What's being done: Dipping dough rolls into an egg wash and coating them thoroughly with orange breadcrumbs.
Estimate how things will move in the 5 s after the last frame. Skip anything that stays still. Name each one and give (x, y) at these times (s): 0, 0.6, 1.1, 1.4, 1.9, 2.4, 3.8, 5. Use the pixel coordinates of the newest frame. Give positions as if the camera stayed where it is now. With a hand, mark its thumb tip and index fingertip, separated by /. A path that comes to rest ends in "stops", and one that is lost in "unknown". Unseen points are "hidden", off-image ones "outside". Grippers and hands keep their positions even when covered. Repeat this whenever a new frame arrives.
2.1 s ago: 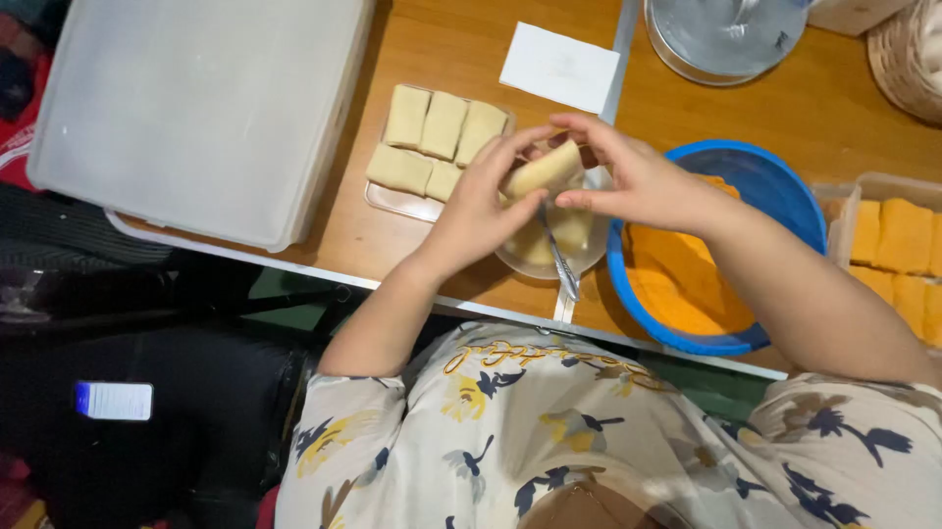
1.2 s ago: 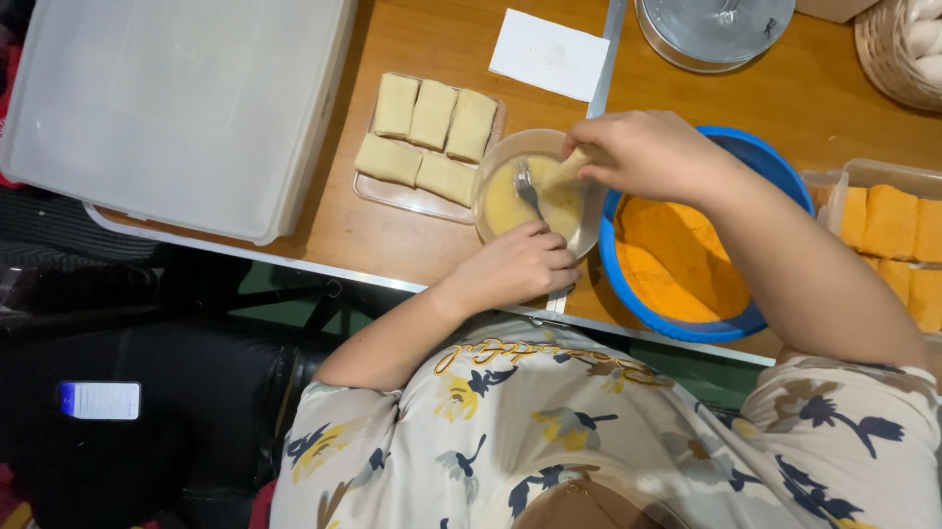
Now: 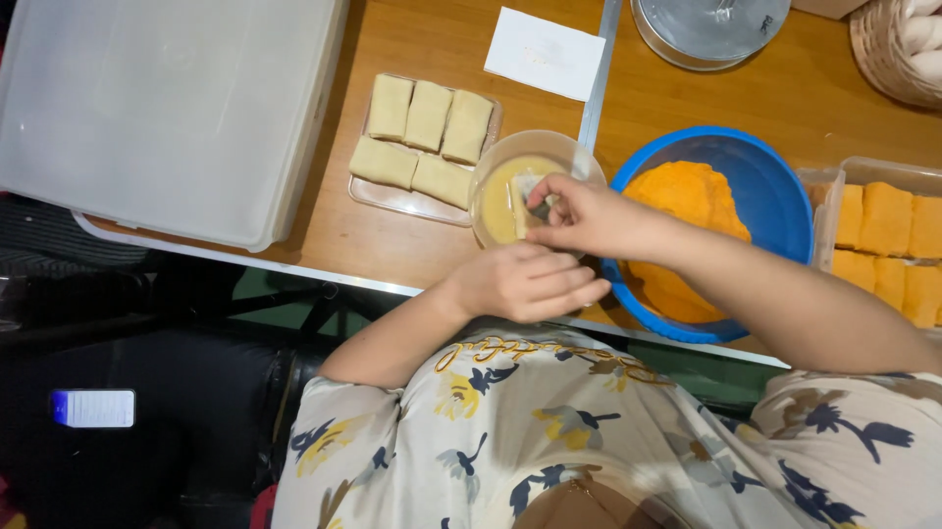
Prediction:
folded dough roll: (530, 204) (530, 204) (530, 204) (530, 204) (528, 207) (502, 210) (539, 201) (523, 202)
metal fork: (548, 222) (589, 177) (586, 194) (595, 199) (571, 181) (545, 161) (580, 150) (578, 177)
left hand: (574, 286)/(601, 281) (506, 243)/(514, 227) (513, 236)/(519, 221) (484, 224)/(497, 204) (476, 223)/(488, 203) (462, 214)/(475, 196) (474, 217)/(486, 208) (492, 210)/(497, 200)
right hand: (534, 237)/(534, 209) (609, 176)/(608, 168) (619, 184)/(615, 183) (638, 193)/(632, 190) (589, 198)/(587, 199) (589, 180)/(584, 171) (630, 157)/(631, 156) (610, 165)/(601, 163)

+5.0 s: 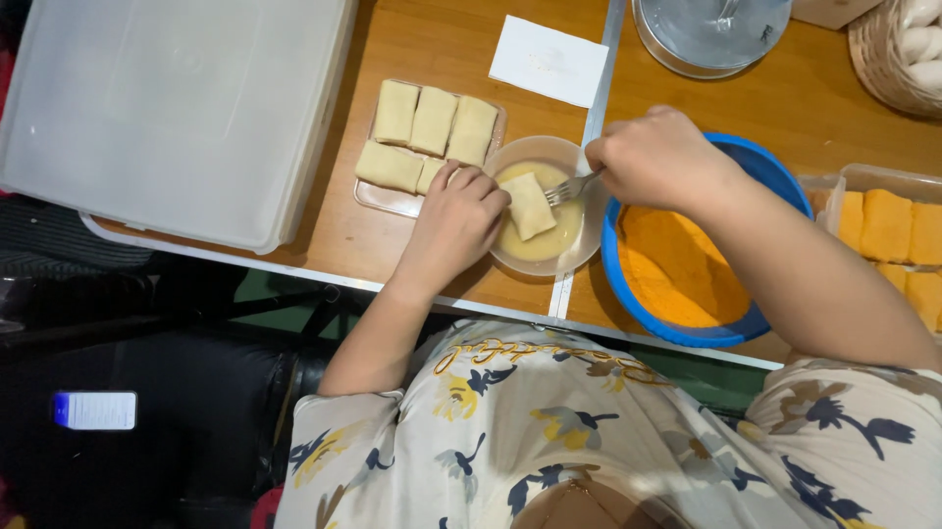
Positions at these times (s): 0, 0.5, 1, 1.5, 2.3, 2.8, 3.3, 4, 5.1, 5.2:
folded dough roll: (528, 206) (517, 212) (511, 226) (547, 222) (527, 230) stops
metal fork: (583, 182) (564, 179) (553, 190) (581, 194) (555, 210) (569, 205) (569, 215) (550, 213) (541, 195) (538, 208)
left hand: (498, 213)/(502, 204) (490, 235)/(497, 225) (484, 236)/(487, 230) (521, 246)/(520, 239) (505, 244)/(500, 243) (496, 237)/(502, 229) (494, 239)/(502, 234) (482, 231)/(490, 219) stops
right hand: (615, 171)/(605, 169) (577, 175)/(576, 165) (559, 191)/(554, 181) (599, 181)/(601, 180) (596, 204)/(591, 197) (593, 197)/(598, 191) (597, 210)/(594, 201) (588, 215)/(577, 206) (579, 198)/(567, 189) (571, 205)/(564, 199)

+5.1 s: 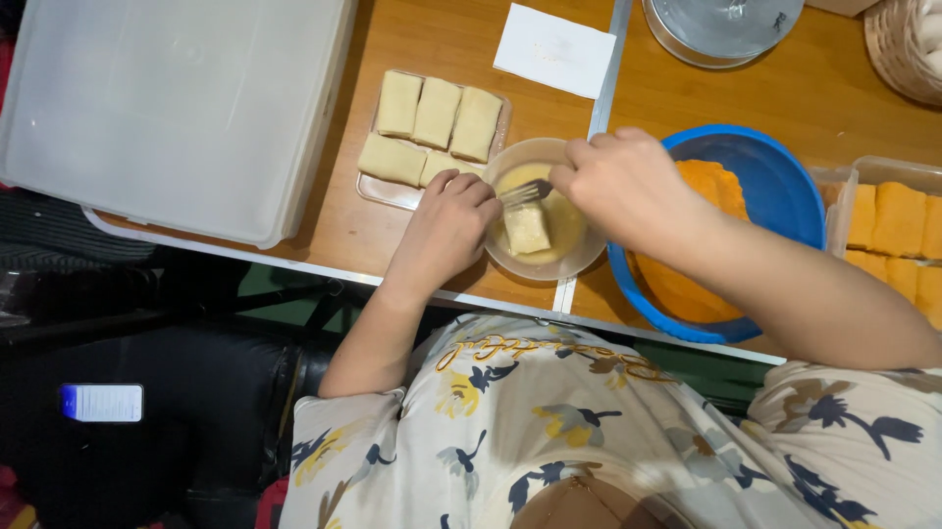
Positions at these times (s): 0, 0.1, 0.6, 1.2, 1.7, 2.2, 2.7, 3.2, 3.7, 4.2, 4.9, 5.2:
folded dough roll: (525, 225) (525, 224) (523, 221) (523, 214) (526, 202) (526, 201) (526, 201) (517, 201) (515, 205) (513, 208) (526, 235) (528, 234)
metal fork: (545, 187) (541, 200) (563, 230) (570, 187) (538, 216) (602, 189) (594, 197) (580, 197) (594, 172) (588, 199) (580, 236) (565, 258)
left hand: (482, 225)/(492, 215) (484, 226)/(494, 214) (481, 225)/(496, 210) (481, 226)/(494, 215) (481, 227)/(492, 218) (480, 230)/(494, 217) (500, 226)/(507, 216) (517, 231)/(509, 217) (505, 224)/(496, 215) stops
right hand: (583, 191)/(571, 181) (575, 198)/(568, 191) (605, 230)/(599, 224) (616, 196)/(606, 188) (578, 226)/(574, 217) (647, 195)/(637, 186) (628, 191)/(624, 188) (599, 199)/(601, 195) (635, 185)/(630, 177) (585, 193)/(576, 179) (638, 259)/(632, 250) (611, 281)/(604, 270)

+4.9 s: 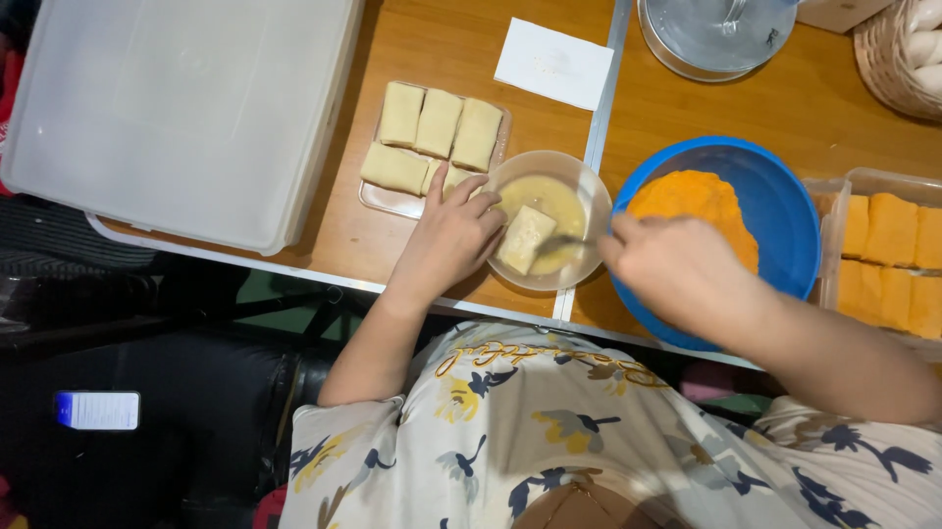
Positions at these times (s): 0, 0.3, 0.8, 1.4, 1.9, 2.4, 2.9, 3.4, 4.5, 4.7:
folded dough roll: (525, 240) (527, 239) (525, 237) (534, 211) (531, 215) (529, 228) (529, 251) (530, 249) (530, 252) (527, 257)
metal fork: (578, 241) (564, 262) (548, 269) (587, 212) (575, 196) (567, 186) (585, 229) (604, 216) (559, 202) (550, 209)
left hand: (499, 232)/(497, 222) (501, 232)/(500, 223) (499, 233)/(498, 223) (502, 230)/(502, 215) (515, 245)/(510, 235) (515, 243)/(508, 233) (513, 242)/(508, 231) (510, 242)/(505, 234) (508, 261)/(510, 235) (507, 265)/(511, 234)
right hand: (636, 264)/(630, 254) (609, 286)/(602, 275) (587, 304)/(582, 293) (631, 247)/(629, 238) (615, 223)/(611, 215) (606, 217)/(602, 205) (631, 259)/(628, 248) (644, 247)/(642, 236) (583, 190)/(579, 186) (572, 199)/(565, 193)

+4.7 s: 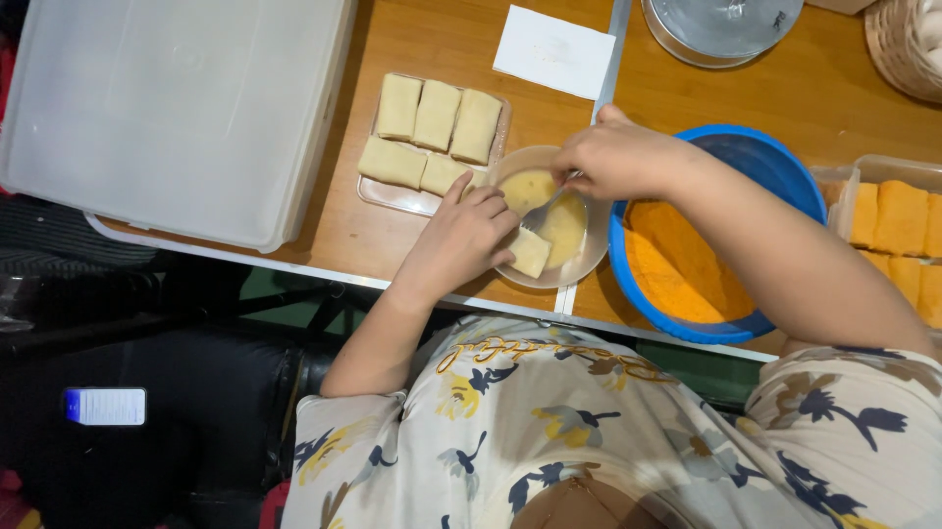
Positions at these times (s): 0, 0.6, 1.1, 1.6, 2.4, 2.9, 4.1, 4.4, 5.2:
folded dough roll: (527, 251) (528, 248) (548, 209) (556, 208) (642, 226) (712, 261) stops
metal fork: (551, 203) (563, 200) (606, 164) (617, 169) (717, 183) (816, 251) (607, 251) (561, 250) (562, 257)
left hand: (507, 260)/(510, 229) (508, 257)/(505, 225) (515, 215)/(519, 182) (535, 239)/(533, 174) (612, 222)/(657, 194) (665, 271)/(701, 256) (531, 214)/(547, 200) (526, 215)/(553, 206) (599, 253)/(627, 232)
right hand: (572, 192)/(565, 186) (572, 198)/(574, 196) (618, 164)/(619, 158) (632, 171)/(632, 162) (723, 185)/(720, 172) (795, 252)/(799, 245) (628, 304)/(613, 267) (573, 298)/(564, 264) (696, 244)/(687, 225)

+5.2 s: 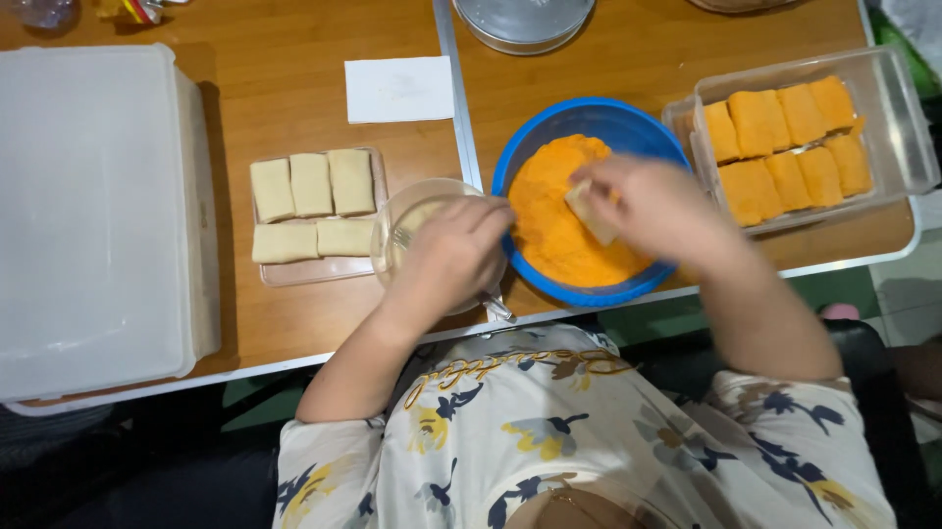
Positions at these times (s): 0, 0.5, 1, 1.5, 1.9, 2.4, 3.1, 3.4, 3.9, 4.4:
left hand: (493, 241)/(508, 213) (586, 275)/(558, 253) (584, 274)/(555, 252) (583, 273)/(554, 253) (585, 274)/(554, 257) (584, 274)/(554, 257) (580, 275)/(552, 262) (580, 276)/(553, 259) (579, 279)/(575, 247) (581, 278)/(568, 253)
right hand: (587, 198)/(575, 183) (572, 146)/(558, 146) (540, 149)/(531, 165) (590, 181)/(570, 171) (612, 190)/(594, 184) (613, 199)/(593, 187) (533, 152)/(527, 162) (520, 173)/(523, 189) (624, 197)/(606, 207) (569, 151)/(563, 151)

